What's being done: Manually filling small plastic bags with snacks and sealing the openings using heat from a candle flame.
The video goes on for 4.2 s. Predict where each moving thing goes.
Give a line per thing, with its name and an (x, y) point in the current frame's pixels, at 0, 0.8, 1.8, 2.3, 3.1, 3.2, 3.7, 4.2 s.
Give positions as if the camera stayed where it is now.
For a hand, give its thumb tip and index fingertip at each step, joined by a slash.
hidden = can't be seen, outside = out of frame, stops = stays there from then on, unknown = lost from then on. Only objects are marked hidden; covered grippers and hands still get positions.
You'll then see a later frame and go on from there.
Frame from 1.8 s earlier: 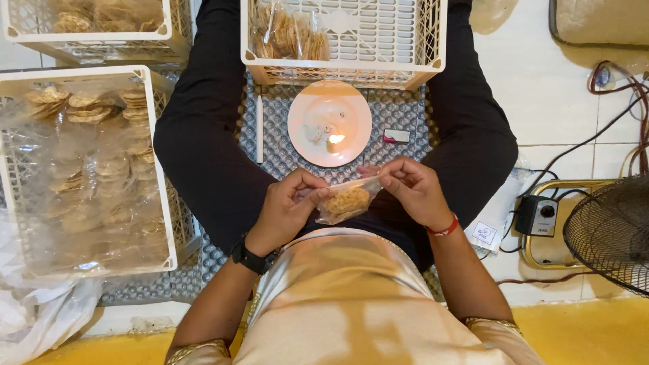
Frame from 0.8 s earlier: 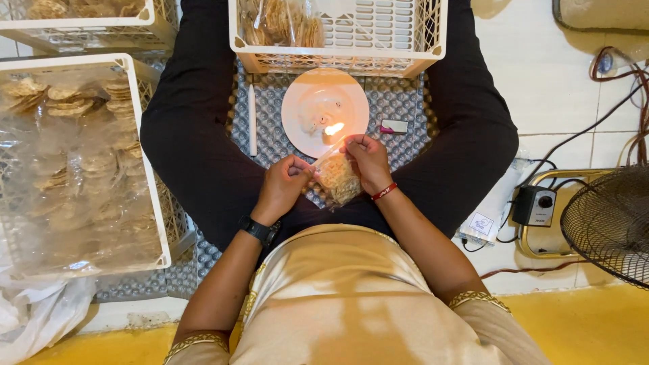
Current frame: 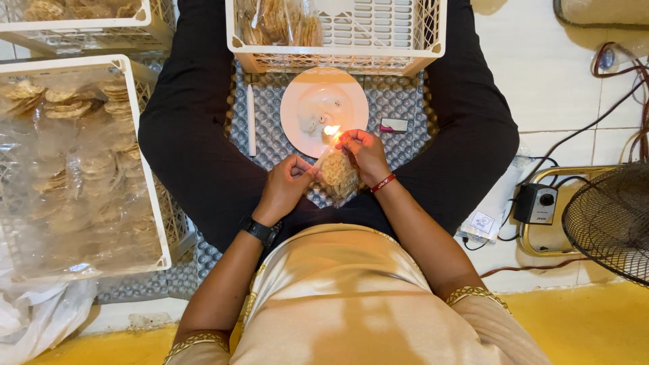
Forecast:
clear bag of round crackers: (338, 172) (339, 169) (342, 166) (345, 163) (347, 158) stops
left hand: (318, 171)/(315, 172) (322, 170)/(317, 173) (317, 162)/(316, 165) (319, 158)/(318, 163) (319, 151)/(317, 156) (320, 150)/(317, 155) (322, 148)/(319, 153) (323, 146)/(321, 151)
right hand: (342, 135)/(342, 139) (345, 138)/(344, 136) (349, 131)/(348, 132) (352, 128)/(350, 129) (356, 123)/(354, 124) (357, 122)/(355, 124) stops

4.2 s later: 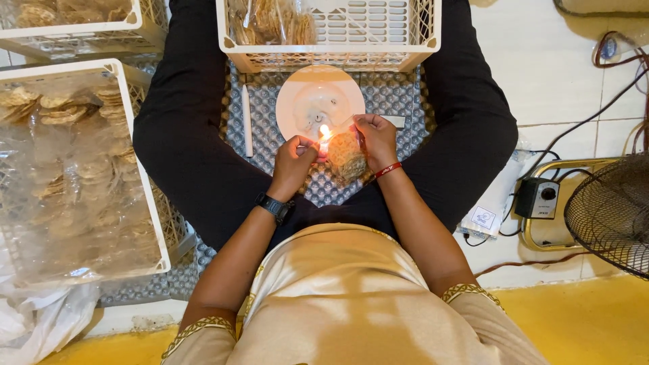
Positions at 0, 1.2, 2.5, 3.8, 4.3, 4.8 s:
clear bag of round crackers: (346, 155) (352, 150) (378, 53) (318, 35) stops
clear bag of round crackers: (240, 23) (240, 23) (240, 23) (240, 23) outside outside
left hand: (319, 145)/(318, 149) (325, 140)/(313, 151) (297, 89)/(298, 92) (295, 7)/(288, 24) (281, 7)/(270, 21) (262, 2)/outside
right hand: (358, 119)/(356, 121) (367, 116)/(364, 116) (424, 19)/(421, 19) (313, 25)/(322, 12) (317, 27)/(321, 7) (322, 24)/(320, 19)

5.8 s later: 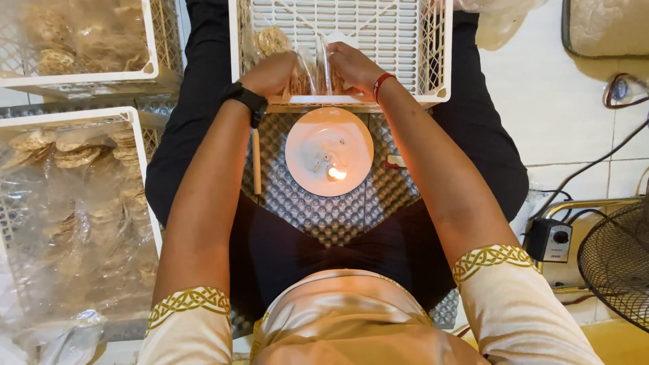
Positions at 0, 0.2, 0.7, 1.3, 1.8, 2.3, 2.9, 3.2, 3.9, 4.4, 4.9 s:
clear bag of round crackers: (271, 42) (271, 38) (276, 43) (276, 43) (296, 42) (304, 45) (314, 49) (283, 56) (269, 56) (259, 57) (253, 60)
left hand: (289, 66)/(285, 71) (270, 64)/(281, 51) (245, 31)/(237, 10) (243, 30)/(242, 18) (290, 47)/(282, 47) (288, 49)/(284, 55) (299, 64)/(295, 66) (285, 65)/(279, 67) (294, 69)/(291, 82) (307, 60)/(285, 72) (321, 57)/(297, 59)
right hand: (333, 58)/(323, 55) (332, 61)/(323, 50) (330, 63)/(322, 55) (332, 65)/(325, 55) (335, 65)/(324, 54) (323, 42)/(336, 46) (312, 76)/(346, 52) (315, 71)/(348, 51) (320, 68)/(348, 50) (324, 40)/(342, 47) (322, 51)/(334, 51)

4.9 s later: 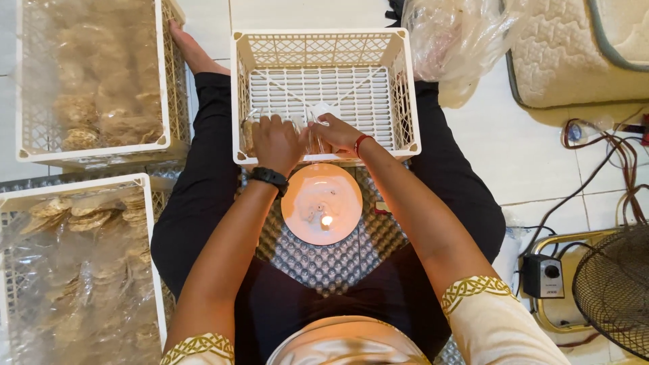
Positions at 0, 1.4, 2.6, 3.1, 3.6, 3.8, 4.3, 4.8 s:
clear bag of round crackers: (49, 215) (49, 215) (49, 215) (49, 215) (36, 202) (60, 202) (280, 293) (351, 277)
left hand: (307, 129)/(287, 132) (186, 258)/(183, 265) (68, 341)/(70, 339) (68, 330)/(49, 330) outside outside (239, 313)/(223, 318) (352, 306)/(332, 250)
right hand: (307, 125)/(317, 124) (198, 279)/(179, 257) (203, 340)/(185, 330) (202, 339)/(183, 329) (206, 335)/(187, 325) (202, 339)/(183, 328) (259, 321)/(265, 307) (342, 290)/(342, 282)

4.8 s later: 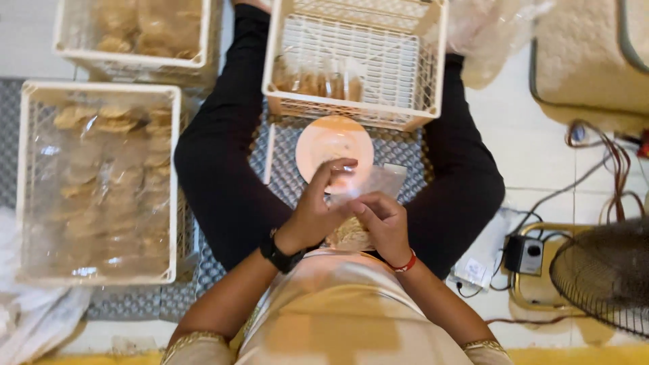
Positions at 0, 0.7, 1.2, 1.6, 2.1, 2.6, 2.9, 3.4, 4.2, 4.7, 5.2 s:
clear bag of round crackers: (357, 215) (351, 210) (357, 218) (350, 216) (341, 215) (346, 217) (344, 214) (348, 216) (348, 213) (344, 204) (342, 205)
left hand: (367, 207)/(355, 160) (359, 239)/(359, 206) (352, 253)/(351, 234) (349, 250)/(347, 226) (348, 240)/(350, 215) (328, 201)/(332, 195) (322, 195)/(327, 189) (318, 196)/(324, 189) (322, 201)/(317, 179) (319, 198)/(325, 195) (317, 200)/(325, 198)
right hand: (355, 208)/(354, 203) (391, 152)/(382, 138) (357, 124)/(375, 140) (346, 137)/(371, 148) (369, 191)/(368, 184) (370, 207)/(369, 201) (377, 198)/(372, 194) (383, 195)/(380, 190) (379, 206)/(381, 197) (378, 201)/(376, 196) (386, 209)/(382, 205)

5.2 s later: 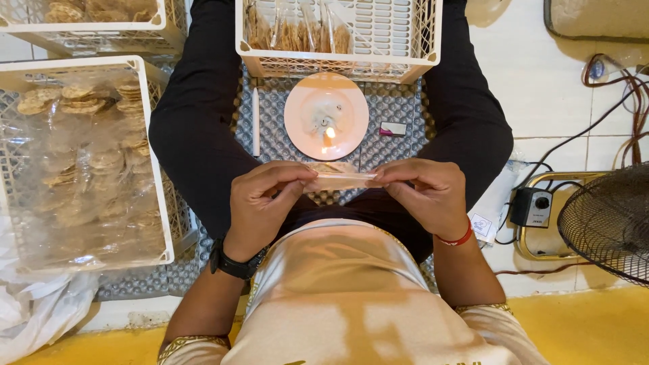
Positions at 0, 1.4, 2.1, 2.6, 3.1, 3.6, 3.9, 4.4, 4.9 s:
clear bag of round crackers: (337, 176) (339, 170) (339, 175) (340, 165) (340, 169) (346, 173) (346, 177) (344, 160) (349, 174)
left hand: (307, 174)/(315, 172) (311, 172)/(315, 167) (303, 175)/(313, 170) (311, 170)/(311, 144) (311, 175)/(313, 170) (312, 173)/(319, 170) (313, 176)/(319, 168) (313, 165)/(319, 159) (314, 176)/(320, 172)
right hand: (385, 180)/(380, 177) (383, 171)/(377, 166) (389, 178)/(380, 175) (376, 167)/(375, 153) (383, 173)/(378, 167) (389, 178)/(386, 173) (390, 178)/(385, 172) (385, 163)/(378, 157) (390, 175)/(389, 169)

